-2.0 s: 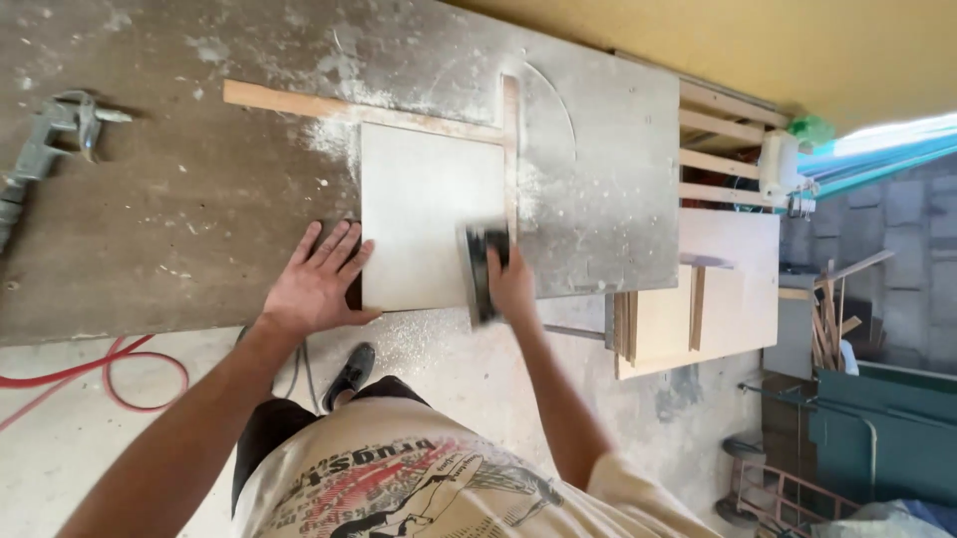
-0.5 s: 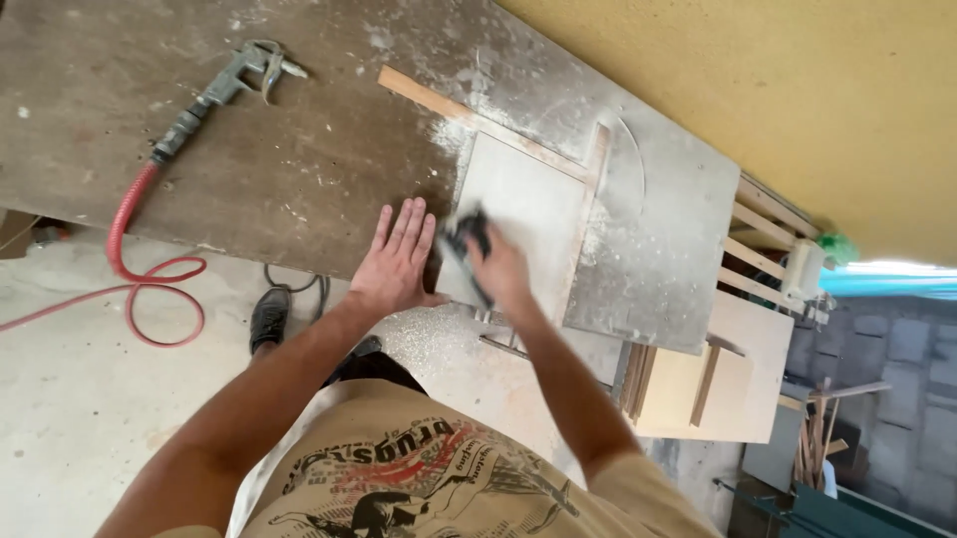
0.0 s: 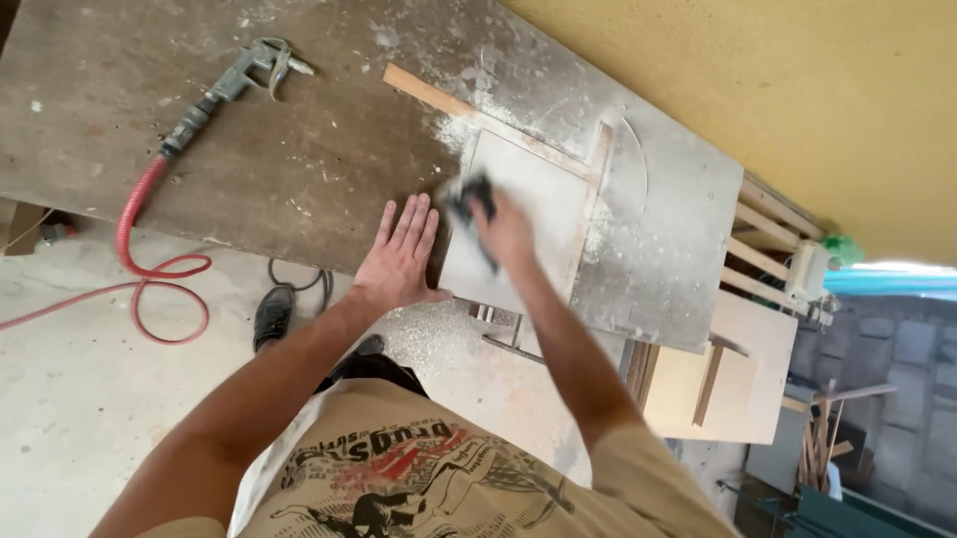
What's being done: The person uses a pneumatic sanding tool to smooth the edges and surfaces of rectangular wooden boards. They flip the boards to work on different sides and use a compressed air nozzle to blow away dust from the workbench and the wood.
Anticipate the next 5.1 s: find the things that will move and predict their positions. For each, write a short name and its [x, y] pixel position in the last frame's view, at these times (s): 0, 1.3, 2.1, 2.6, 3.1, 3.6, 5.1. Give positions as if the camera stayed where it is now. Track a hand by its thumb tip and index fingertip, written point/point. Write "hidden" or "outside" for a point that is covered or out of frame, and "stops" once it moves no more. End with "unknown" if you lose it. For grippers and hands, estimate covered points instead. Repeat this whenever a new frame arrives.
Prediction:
white rectangular board: [519, 227] [519, 227] [519, 227] [519, 227] [519, 227] [519, 227] [520, 249]
black hand sanding block: [476, 221] [528, 269] [560, 198] [574, 214] [528, 201] [574, 229] [301, 187]
left hand: [446, 302]/[436, 211] [448, 302]/[454, 240] [448, 301]/[461, 245] [447, 300]/[459, 244] [447, 302]/[458, 246] [447, 303]/[459, 244] [455, 274]/[440, 258]
right hand: [472, 204]/[484, 196] [522, 252]/[538, 250] [561, 179]/[577, 180] [575, 194]/[585, 197] [525, 176]/[540, 173] [578, 206]/[586, 210] [492, 314]/[485, 314]

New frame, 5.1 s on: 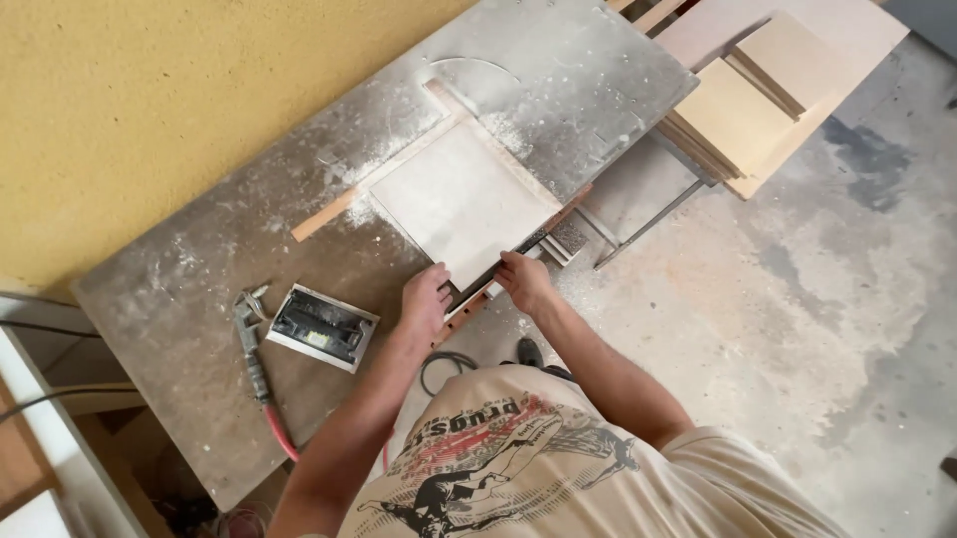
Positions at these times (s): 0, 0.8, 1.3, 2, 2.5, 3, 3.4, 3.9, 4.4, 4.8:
white rectangular board: [464, 203] [464, 202] [512, 158] [518, 234] [488, 233] [474, 212] [468, 207] stops
black hand sanding block: [321, 327] [321, 327] [321, 327] [321, 327] [321, 327] [321, 327] [321, 327] [321, 327] [466, 197] [494, 178]
left hand: [446, 264]/[439, 266] [446, 248]/[430, 253] [438, 177]/[437, 179] [508, 152]/[492, 151] [389, 209]/[386, 217] [476, 299]/[446, 275] [472, 290]/[448, 274] [466, 284]/[452, 270] [470, 296]/[431, 263] [471, 294]/[434, 264]
right hand: [499, 253]/[508, 257] [490, 253]/[494, 242] [524, 267]/[517, 247] [611, 221]/[582, 218] [541, 284]/[535, 268] [522, 256]/[516, 249] [506, 253]/[504, 269] [330, 353]/[313, 317] [469, 189]/[459, 157] [483, 156]/[486, 145]

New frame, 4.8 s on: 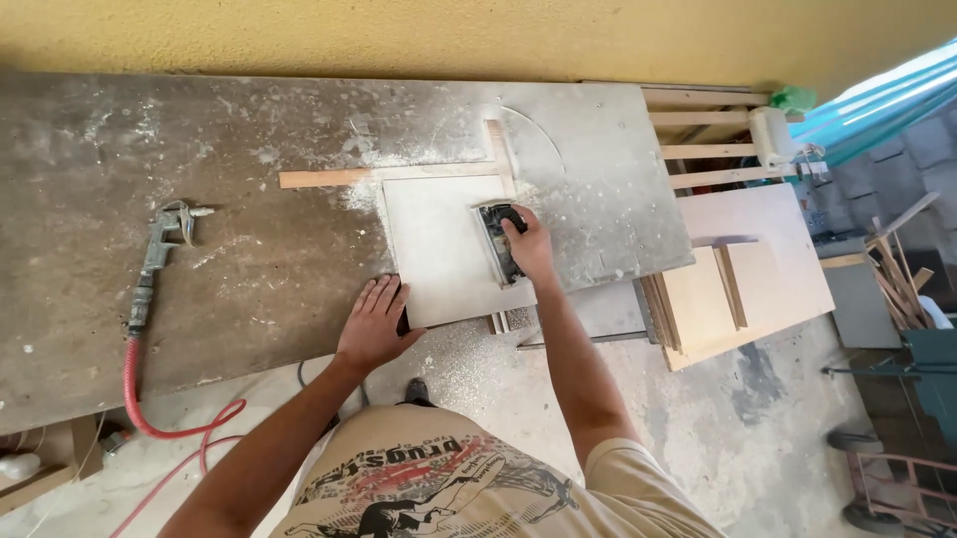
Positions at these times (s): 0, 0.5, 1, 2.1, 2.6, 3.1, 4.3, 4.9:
black hand sanding block: [504, 242] [505, 262] [508, 271] [431, 187] [430, 186] [446, 190] [494, 200] [455, 220]
left hand: [422, 333]/[405, 286] [432, 326]/[406, 274] [432, 322]/[409, 269] [436, 323]/[413, 267] [438, 319]/[415, 266] [436, 318]/[416, 266] [430, 323]/[410, 271] [427, 329]/[408, 270]
right hand: [507, 218]/[513, 208] [508, 243]/[515, 227] [509, 255]/[517, 239] [417, 168]/[418, 160] [413, 177]/[407, 169] [434, 174]/[440, 164] [496, 179]/[501, 183] [452, 199]/[456, 211]

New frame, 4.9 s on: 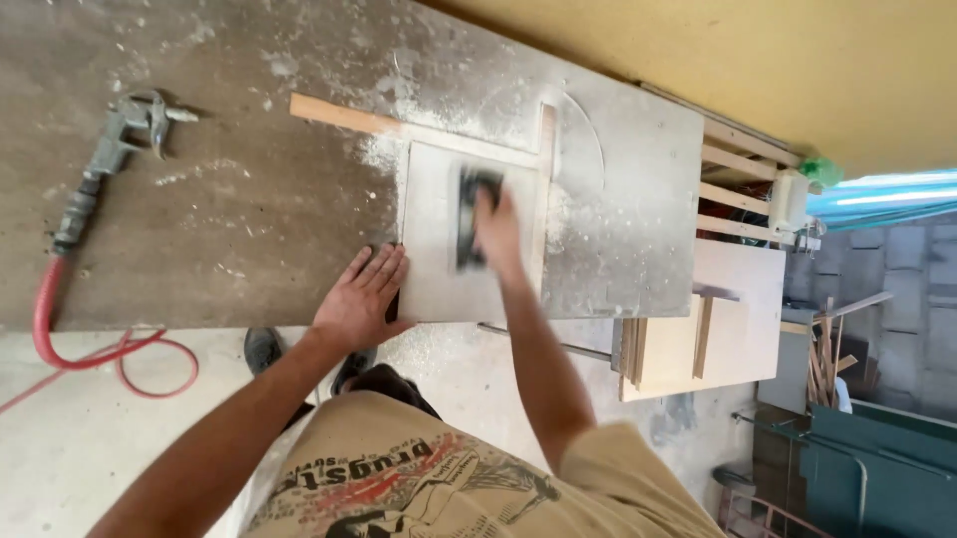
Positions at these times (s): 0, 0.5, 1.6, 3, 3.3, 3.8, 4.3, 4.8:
black hand sanding block: [477, 218] [449, 257] [509, 237] [527, 193] [473, 173] [517, 285] [431, 279] [466, 298]
left hand: [408, 325]/[408, 258] [416, 325]/[406, 260] [412, 330]/[388, 248] [414, 331]/[394, 248] [416, 333]/[391, 253] [417, 330]/[392, 250] [414, 334]/[376, 253] [417, 332]/[385, 255]
right hand: [481, 194]/[479, 205] [438, 232]/[452, 222] [518, 214]/[522, 210] [512, 175]/[517, 158] [451, 164]/[455, 144] [505, 270]/[515, 257] [418, 258]/[430, 241] [451, 285]/[457, 270]

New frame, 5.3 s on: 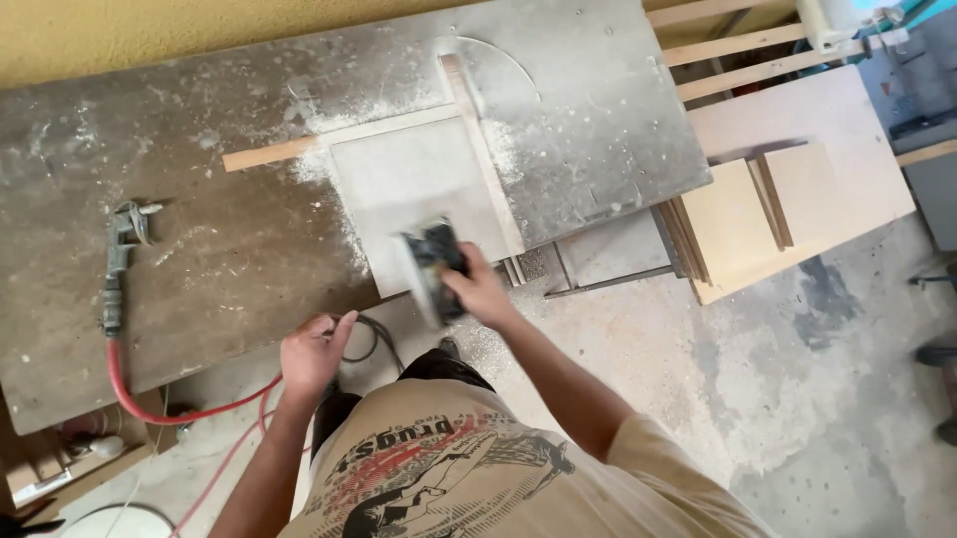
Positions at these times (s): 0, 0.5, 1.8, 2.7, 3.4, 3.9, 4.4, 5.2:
white rectangular board: [417, 203] [417, 203] [421, 203] [524, 335] [549, 453] [542, 418] [550, 403] [519, 263]
black hand sanding block: [434, 272] [21, 252] outside stops
metal air blow gun with red hose: [121, 242] [121, 242] [111, 255] [158, 209] [250, 133] [403, 230] [359, 130] [409, 321]
left hand: [357, 319]/[336, 342] [45, 265]/[32, 277] [131, 271]/[140, 260] [184, 200]/[186, 229] [264, 127]/[263, 150] [415, 234]/[400, 249] [389, 126]/[380, 148] [393, 346]/[402, 327]
right hand: [442, 272]/[445, 254] [81, 293]/[71, 289] [365, 292]/[400, 298] [486, 421]/[492, 389] outside/[505, 505] [525, 503]/[505, 480] [537, 488]/[514, 467] [510, 336]/[495, 316]

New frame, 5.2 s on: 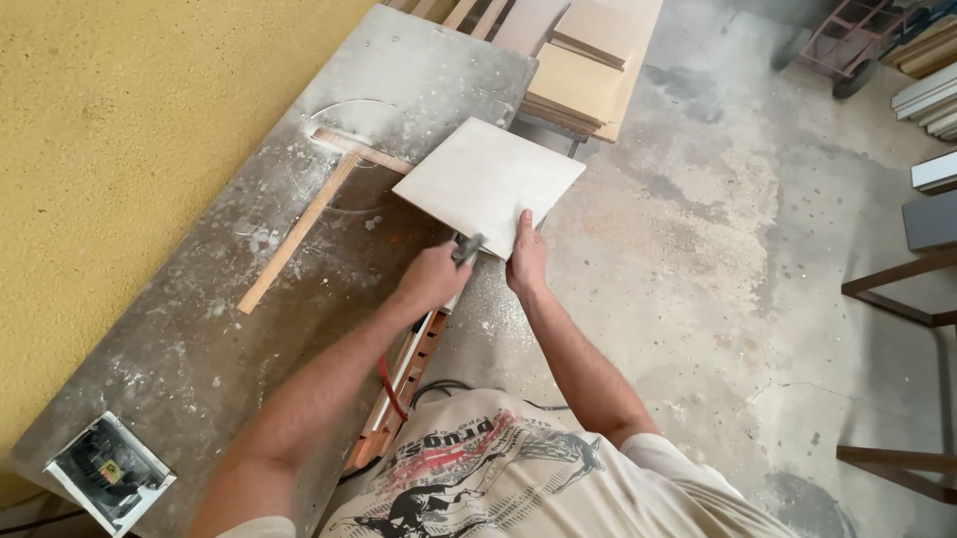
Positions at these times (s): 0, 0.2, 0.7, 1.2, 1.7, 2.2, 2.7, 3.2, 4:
white rectangular board: [489, 185] [491, 183] [478, 197] [469, 207] [479, 193] [466, 201] [477, 202] [493, 200] [517, 186]
metal air blow gun with red hose: [461, 254] [448, 255] [371, 202] [464, 236] [451, 238] [485, 207] [451, 165] [483, 215] [415, 190]
left hand: [467, 274]/[461, 267] [456, 280]/[446, 274] [383, 223]/[377, 228] [469, 253]/[459, 246] [454, 264]/[443, 268] [488, 229]/[475, 225] [469, 192]/[453, 189] [489, 240]/[473, 233] [428, 210]/[416, 203]
right hand: [525, 210]/[507, 218] [520, 208]/[503, 216] [510, 228]/[498, 240] [505, 237]/[489, 249] [513, 225]/[498, 237] [493, 236]/[487, 250] [506, 252]/[501, 269] [517, 239]/[507, 258] [528, 239]/[530, 242]

